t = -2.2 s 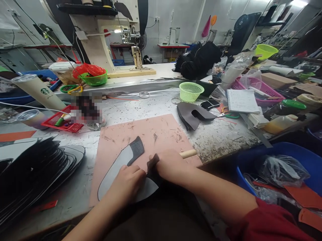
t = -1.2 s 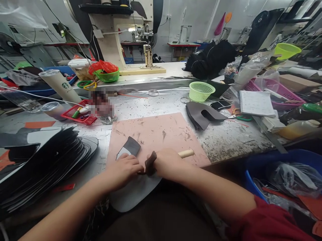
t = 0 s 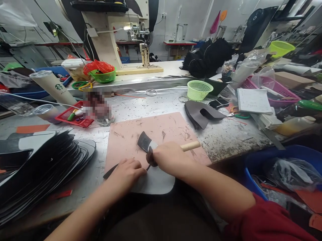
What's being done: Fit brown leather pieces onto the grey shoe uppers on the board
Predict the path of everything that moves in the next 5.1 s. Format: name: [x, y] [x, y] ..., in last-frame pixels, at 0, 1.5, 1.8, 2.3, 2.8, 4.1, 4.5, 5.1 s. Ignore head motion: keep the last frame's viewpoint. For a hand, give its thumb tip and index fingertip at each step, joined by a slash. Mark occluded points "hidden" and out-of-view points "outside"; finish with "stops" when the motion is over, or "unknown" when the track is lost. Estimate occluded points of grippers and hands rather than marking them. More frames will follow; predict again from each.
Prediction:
wooden-handled hammer: [175, 150] [169, 158] [167, 157] [158, 157] [151, 159] [240, 143] hidden hidden
grey shoe upper with black trim: [156, 181] [158, 158] [153, 158] [152, 170] [154, 168] hidden [6, 161] [16, 163]
stack of grey shoe uppers: [40, 169] [40, 169] [40, 169] [40, 169] [40, 169] [40, 169] [40, 169] [49, 174]
left hand: [137, 173]/[146, 174] [138, 168]/[142, 174] [131, 173]/[138, 178] [122, 189]/[132, 184] [122, 191]/[130, 184] unknown
right hand: [157, 160]/[155, 165] [159, 163]/[155, 167] [153, 166]/[151, 170] [146, 165]/[143, 167] [140, 164]/[139, 165] [235, 139]/[235, 129] [212, 139]/[207, 130] [144, 182]/[135, 183]

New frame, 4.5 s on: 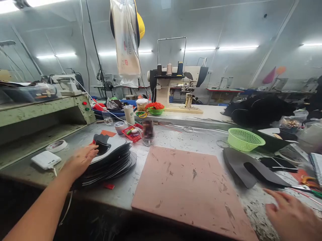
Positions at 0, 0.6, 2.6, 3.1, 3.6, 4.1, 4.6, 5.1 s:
grey shoe upper with black trim: [110, 146] [108, 150] hidden hidden hidden [189, 168] stops
stack of grey shoe uppers: [107, 164] [112, 163] [134, 146] stops
brown leather piece: [242, 162] [242, 162] [237, 155] [238, 156] [241, 154] [239, 154] [207, 148] [184, 178]
left hand: [98, 152]/[100, 149] [111, 161]/[107, 155] unknown
right hand: [267, 204]/[258, 189] [171, 207]/[163, 203] [257, 162]/[251, 156] [255, 159]/[253, 155] [257, 152]/[255, 153] [238, 151]/[242, 151] [218, 154]/[206, 154] [196, 174]/[190, 168]

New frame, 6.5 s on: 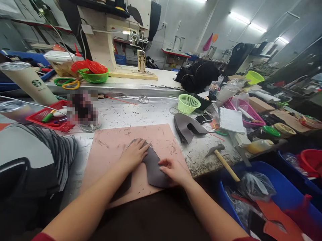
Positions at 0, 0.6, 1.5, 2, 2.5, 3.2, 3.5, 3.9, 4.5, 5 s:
brown leather piece: [148, 157] [150, 157] [143, 148] [131, 152] [130, 151] [128, 157] stops
left hand: [146, 152]/[149, 144] [151, 157]/[153, 146] [138, 149]/[139, 140] [144, 167]/[140, 151] [145, 165]/[141, 152] [149, 197]/[142, 169] [147, 194]/[143, 167] [146, 200]/[147, 173] [152, 198]/[153, 175] [148, 189]/[153, 181]
right hand: [159, 167]/[157, 163] [165, 177]/[162, 177] [177, 183]/[164, 180] [159, 168]/[153, 166] [154, 171]/[149, 169] [151, 176]/[151, 168] [153, 181]/[144, 174] [164, 173]/[154, 163] [153, 189]/[148, 172] [163, 188]/[154, 182]

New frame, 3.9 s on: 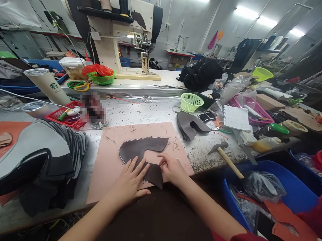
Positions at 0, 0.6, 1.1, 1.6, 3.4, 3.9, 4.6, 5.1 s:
brown leather piece: [135, 149] [134, 149] [135, 151] [134, 152] [149, 103] stops
grey shoe upper with black trim: [41, 139] [41, 139] [41, 139] [41, 139] hidden hidden [137, 148] [148, 156]
brown leather piece: [188, 121] [188, 121] [188, 121] [188, 121] [188, 121] [185, 120] [194, 116] [137, 138]
left hand: [149, 191]/[150, 166] [155, 189]/[155, 168] [150, 180]/[156, 174] [141, 164]/[145, 164] unknown
right hand: [166, 166]/[157, 157] [156, 181]/[151, 166] [165, 180]/[156, 174] [151, 164]/[148, 164] [180, 111]/[179, 108] [188, 118]/[188, 116] [183, 123]/[179, 124] [151, 140]/[145, 135]

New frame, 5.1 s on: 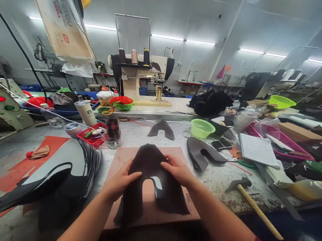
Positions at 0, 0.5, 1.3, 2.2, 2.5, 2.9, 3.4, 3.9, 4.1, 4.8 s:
brown leather piece: [149, 164] [146, 171] [146, 170] [158, 176] [158, 174] [151, 170] [143, 173] [138, 179] [141, 176] [156, 123]
left hand: [142, 171]/[142, 157] [137, 174]/[140, 168] [136, 174]/[141, 170] [162, 183]/[158, 161] [161, 187]/[157, 161] [146, 171]/[149, 164] [140, 197]/[144, 177] [124, 237]/[138, 219] outside/[121, 239] unknown
right hand: [161, 166]/[156, 160] [156, 171]/[151, 166] [156, 172]/[151, 168] [171, 196]/[169, 195] [171, 202]/[163, 190] [159, 181]/[151, 178] [147, 173]/[143, 164] [132, 183]/[140, 163] [144, 174]/[148, 158] [166, 126]/[163, 124]

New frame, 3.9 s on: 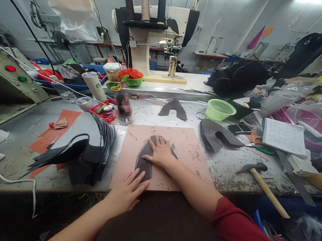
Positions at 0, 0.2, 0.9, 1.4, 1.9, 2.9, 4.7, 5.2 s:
brown leather piece: [147, 153] [150, 150] [167, 100] [173, 102] stops
grey shoe upper with black trim: [85, 128] [85, 128] [85, 128] [78, 128] [70, 129] [156, 149] hidden [171, 167]
brown leather piece: [214, 130] [214, 130] [214, 130] [207, 127] [208, 129] [207, 131] [210, 124] [166, 144]
left hand: [137, 195]/[148, 184] [125, 200]/[135, 197] unknown
right hand: [142, 155]/[149, 139] [153, 149]/[158, 135] [178, 103]/[174, 101] [214, 125]/[212, 124] [217, 130]/[214, 128] [217, 132]/[217, 134] [211, 123]/[207, 123] [175, 145]/[168, 137]

